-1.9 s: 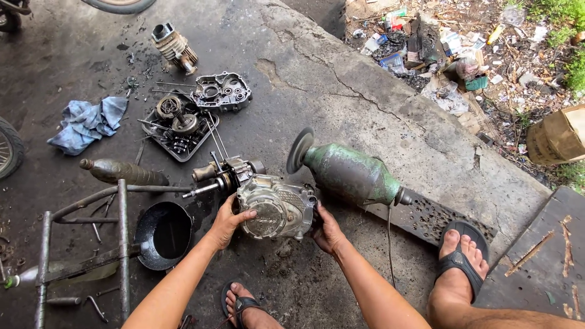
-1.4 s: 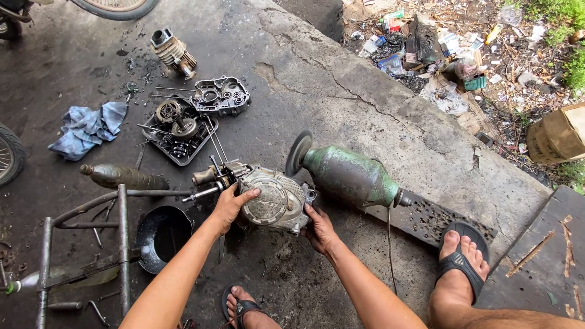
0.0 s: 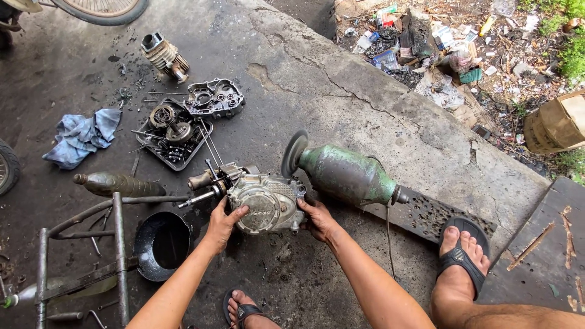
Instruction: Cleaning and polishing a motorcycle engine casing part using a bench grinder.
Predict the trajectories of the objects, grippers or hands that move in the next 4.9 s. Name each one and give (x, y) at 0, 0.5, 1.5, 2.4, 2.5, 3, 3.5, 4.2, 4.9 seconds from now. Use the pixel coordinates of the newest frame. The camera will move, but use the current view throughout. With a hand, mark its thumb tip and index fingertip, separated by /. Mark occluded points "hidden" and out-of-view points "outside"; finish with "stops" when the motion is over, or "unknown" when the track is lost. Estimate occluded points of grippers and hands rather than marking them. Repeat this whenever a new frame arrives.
silver engine casing cover: (266, 204) (272, 198) (266, 209) (269, 214) (271, 221) (271, 217) (281, 215) (282, 233) (273, 218)
left hand: (246, 208)/(237, 193) (271, 196)/(235, 192) (243, 217)/(239, 207) (252, 242)/(235, 207) (256, 254)/(237, 216) (246, 235)/(249, 223) (260, 239)/(254, 228) (265, 259)/(247, 222) (249, 233)/(250, 225)
right hand: (299, 200)/(297, 197) (305, 194)/(293, 197) (298, 196)/(296, 199) (304, 209)/(302, 198) (304, 216)/(303, 202) (300, 202)/(301, 193) (303, 190)/(299, 189) (317, 209)/(303, 214) (306, 194)/(299, 198)

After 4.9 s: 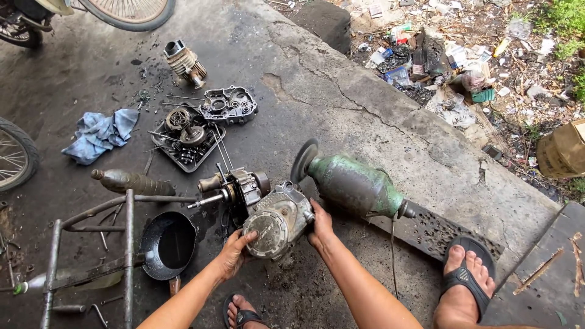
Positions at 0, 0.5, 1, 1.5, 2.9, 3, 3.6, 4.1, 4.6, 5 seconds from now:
silver engine casing cover: (277, 220) (273, 217) (274, 216) (274, 215) (278, 215) (280, 214) (293, 213) (281, 216) (280, 203) (285, 206)
left hand: (253, 234)/(254, 226) (269, 251)/(238, 218) (285, 251)/(238, 220) (287, 249)/(238, 220) (291, 253)/(243, 219) (292, 251)/(244, 219) (282, 241)/(257, 187) (258, 225)/(253, 186) (259, 195)/(261, 174) (262, 200)/(263, 173)
right hand: (311, 199)/(304, 203) (308, 195)/(294, 200) (309, 199)/(299, 203) (307, 197)/(302, 201) (313, 200)/(307, 202) (314, 200)/(305, 203) (335, 217)/(311, 218) (320, 215)/(303, 216) (320, 206)/(300, 207) (325, 216)/(306, 214)

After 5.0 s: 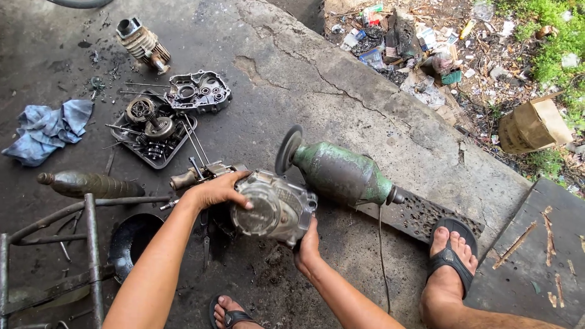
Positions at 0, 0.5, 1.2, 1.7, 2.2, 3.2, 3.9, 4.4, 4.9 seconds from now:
silver engine casing cover: (272, 207) (268, 217) (266, 205) (260, 218) (267, 236) (271, 220) (268, 213) (258, 210) (266, 213)
left hand: (249, 203)/(248, 172) (233, 232)/(244, 180) (260, 176)/(255, 185) (245, 198)/(236, 183) (251, 228)/(246, 210) (253, 194)/(254, 210) (245, 189)/(247, 203) (233, 191)/(251, 205) (236, 197)/(245, 208)
right hand: (314, 215)/(295, 213) (311, 224)/(299, 223) (311, 204)/(293, 210) (308, 205)/(294, 211) (311, 208)/(302, 218) (310, 206)/(290, 207) (306, 196)/(288, 200) (291, 186)/(279, 193) (297, 193)/(285, 195)

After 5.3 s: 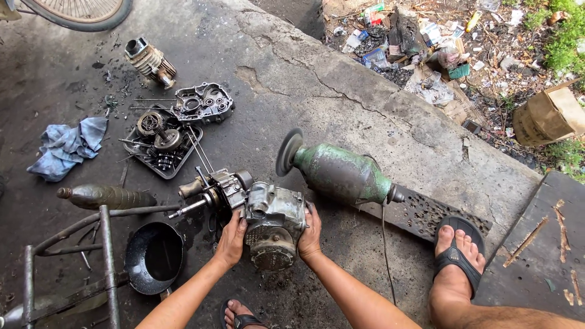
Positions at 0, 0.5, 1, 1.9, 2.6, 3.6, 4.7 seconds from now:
silver engine casing cover: (274, 224) (273, 220) (267, 218) (272, 219) (267, 211) (266, 220) (265, 210)
left hand: (244, 220)/(244, 209) (245, 202)/(247, 204) (241, 198)/(250, 205) (239, 214)/(248, 213) (254, 185)/(242, 206) (260, 212)/(250, 215) (252, 196)/(246, 198)
right hand: (308, 210)/(301, 203) (305, 200)/(297, 201) (300, 197)/(294, 196) (293, 187)/(286, 193) (291, 196)/(276, 201) (290, 202)/(281, 206) (289, 191)/(277, 203)

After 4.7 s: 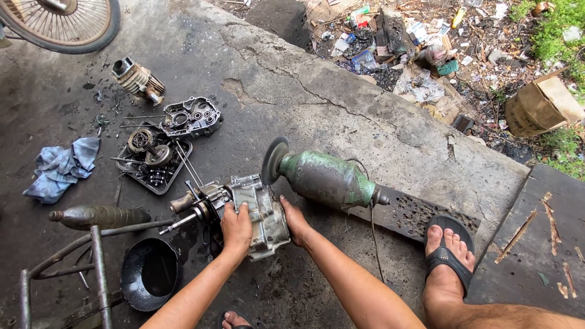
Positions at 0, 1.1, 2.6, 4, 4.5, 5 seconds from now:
silver engine casing cover: (259, 217) (262, 211) (243, 196) (255, 194) (258, 198) (253, 202)
left hand: (244, 204)/(238, 207) (239, 193)/(247, 195) (217, 184)/(222, 191) (242, 172)/(241, 184) (249, 171)/(243, 182) (245, 180)/(245, 187)
right hand: (282, 197)/(272, 210) (286, 198)/(288, 205) (262, 208)/(278, 196) (280, 191)/(278, 201) (282, 190)/(276, 211) (280, 206)/(285, 211)

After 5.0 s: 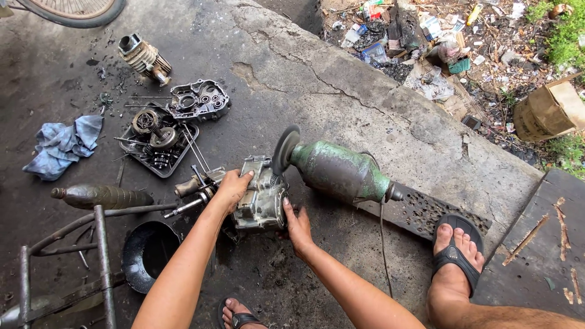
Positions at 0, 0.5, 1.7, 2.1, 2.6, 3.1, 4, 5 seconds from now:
silver engine casing cover: (260, 195) (262, 200) (246, 166) (247, 174) (236, 174) (231, 166) (243, 202) (266, 220)
left hand: (253, 172)/(252, 179) (249, 181)/(251, 188) (233, 158)/(229, 160) (234, 168)/(230, 171) (215, 173)/(219, 173) (206, 170)/(213, 169) (209, 194)/(223, 188) (242, 182)/(250, 190)
right hand: (288, 200)/(291, 205) (293, 208)/(295, 207) (268, 193)/(265, 191) (271, 204)/(269, 202) (261, 211)/(268, 200) (262, 200)/(268, 185) (286, 223)/(281, 216) (300, 225)/(291, 225)

